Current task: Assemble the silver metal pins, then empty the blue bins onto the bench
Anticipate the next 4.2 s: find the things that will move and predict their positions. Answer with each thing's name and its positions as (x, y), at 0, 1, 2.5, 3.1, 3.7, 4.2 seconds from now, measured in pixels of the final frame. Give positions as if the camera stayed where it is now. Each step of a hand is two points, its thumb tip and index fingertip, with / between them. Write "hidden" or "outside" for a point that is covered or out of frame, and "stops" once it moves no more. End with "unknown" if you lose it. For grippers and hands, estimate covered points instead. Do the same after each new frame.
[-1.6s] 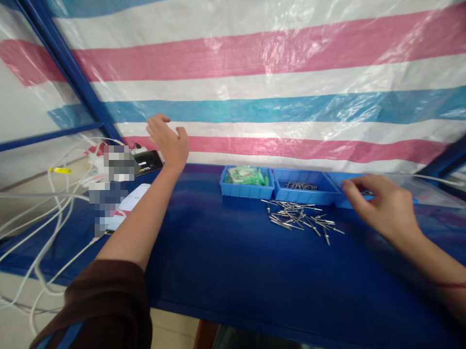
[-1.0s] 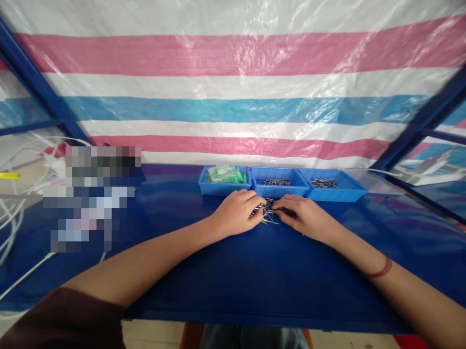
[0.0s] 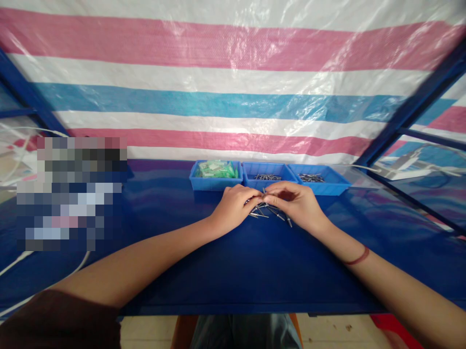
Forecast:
left hand: (263, 199)/(264, 202) (261, 195)/(261, 191) (265, 200)/(266, 197) (260, 195)/(259, 195) (251, 211)/(249, 207) (255, 193)/(256, 196)
right hand: (264, 200)/(265, 192) (263, 197)/(259, 199) (269, 197)/(268, 196) (266, 196)/(263, 199) (306, 170)/(310, 165) (268, 197)/(266, 194)

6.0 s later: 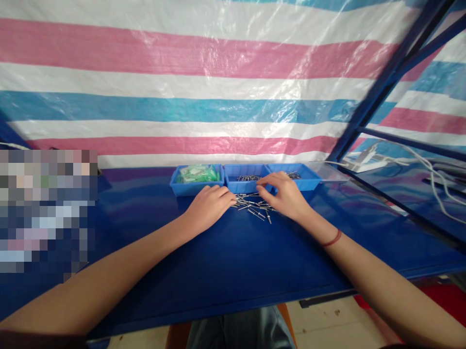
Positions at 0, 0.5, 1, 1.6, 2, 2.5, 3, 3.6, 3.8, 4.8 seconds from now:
silver metal pin: hidden (243, 195) (243, 197) (280, 166) hidden hidden hidden hidden hidden hidden
left hand: (235, 202)/(235, 204) (241, 199)/(244, 202) (244, 203)/(244, 203) (235, 200)/(240, 195) (232, 204)/(230, 206) (232, 204)/(230, 204) (241, 199)/(241, 202) (240, 199)/(239, 200) (239, 198)/(237, 189) (233, 205)/(234, 207)
right hand: (258, 188)/(255, 188) (245, 196)/(244, 198) (245, 197)/(246, 200) (282, 169)/(282, 171) (285, 171)/(284, 165) (252, 196)/(251, 200) (243, 199)/(242, 200) (246, 197)/(244, 200) (252, 189)/(250, 193) (234, 185)/(233, 186)

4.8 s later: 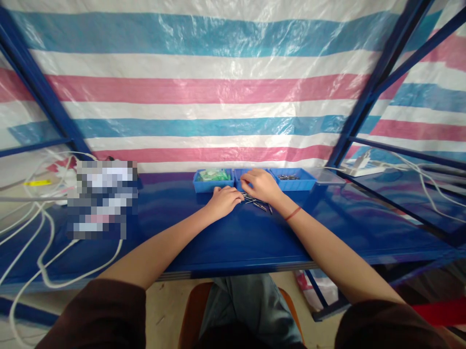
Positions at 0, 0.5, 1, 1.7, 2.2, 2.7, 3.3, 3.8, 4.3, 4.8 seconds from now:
silver metal pin: hidden (233, 183) (235, 180) (238, 181) (273, 163) hidden hidden hidden hidden hidden
left hand: (241, 199)/(243, 202) (232, 182)/(232, 179) (236, 181)/(234, 179) (239, 185)/(240, 185) (238, 190)/(241, 188) (239, 197)/(240, 200) (237, 182)/(236, 183) (240, 184)/(243, 183) (241, 186)/(245, 185) (239, 184)/(239, 180)
right hand: (242, 181)/(242, 184) (235, 186)/(234, 184) (236, 183)/(235, 183) (240, 181)/(238, 181) (275, 167)/(273, 167) (268, 171)/(266, 171) (243, 179)/(241, 179) (242, 180)/(241, 179) (242, 181)/(242, 181) (245, 180)/(244, 182)

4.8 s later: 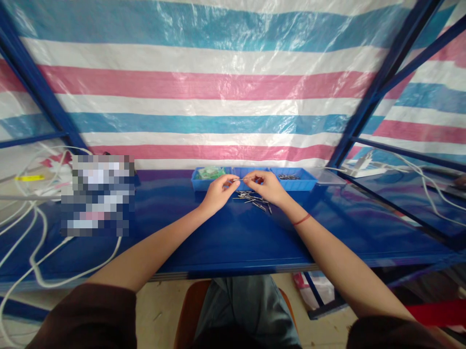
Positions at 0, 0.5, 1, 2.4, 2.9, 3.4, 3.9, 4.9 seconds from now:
silver metal pin: hidden hidden (242, 189) (259, 167) hidden hidden hidden hidden
silver metal pin: hidden hidden hidden hidden (229, 192) (238, 187) (240, 186) hidden
left hand: (239, 183)/(239, 179) (239, 199)/(239, 200) (241, 190)/(242, 189) (233, 186)/(235, 183) (224, 193)/(224, 197) (237, 189)/(237, 193) (240, 191)/(241, 193) (240, 194)/(242, 196)
right hand: (245, 179)/(243, 181) (288, 163)/(292, 158) (243, 193)/(240, 197) (262, 169)/(261, 171) (268, 170)/(266, 168) (239, 186)/(238, 188) (240, 186)/(240, 188) (268, 172)/(265, 174)

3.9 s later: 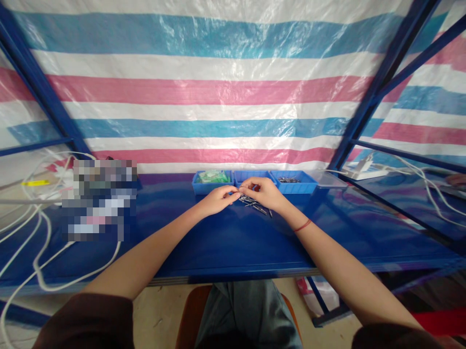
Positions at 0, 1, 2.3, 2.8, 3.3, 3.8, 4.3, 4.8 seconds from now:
silver metal pin: hidden hidden hidden hidden (240, 196) (238, 186) stops
left hand: (240, 195)/(241, 197) (240, 197)/(242, 199) (236, 189)/(237, 184) (241, 203)/(244, 201) (237, 197)/(239, 200) (235, 188)/(237, 190) stops
right hand: (240, 190)/(240, 192) (268, 176)/(265, 177) (259, 174)/(259, 177) (282, 168)/(286, 163) (248, 196)/(244, 197) (241, 187)/(241, 188) (242, 185)/(243, 185) (243, 189)/(242, 189)

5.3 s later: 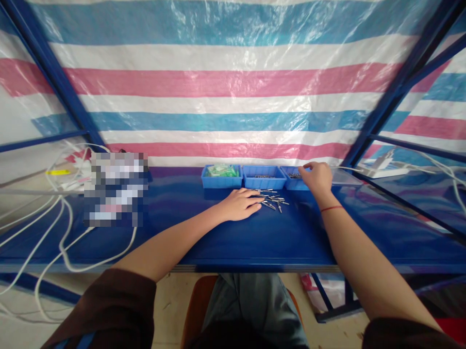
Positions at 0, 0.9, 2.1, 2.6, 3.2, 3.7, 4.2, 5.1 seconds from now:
left hand: (260, 205)/(265, 201) (246, 185)/(249, 181) (248, 182)/(246, 180) (248, 200)/(244, 199) (249, 184)/(249, 185) (251, 187)/(253, 185) (251, 187)/(252, 186) (248, 185)/(245, 180)
right hand: (302, 167)/(303, 166) (253, 186)/(251, 186) (251, 181)/(251, 183) (310, 163)/(311, 161) (250, 182)/(248, 181) (250, 183)/(249, 185) (249, 183)/(249, 185) (254, 184)/(250, 187)

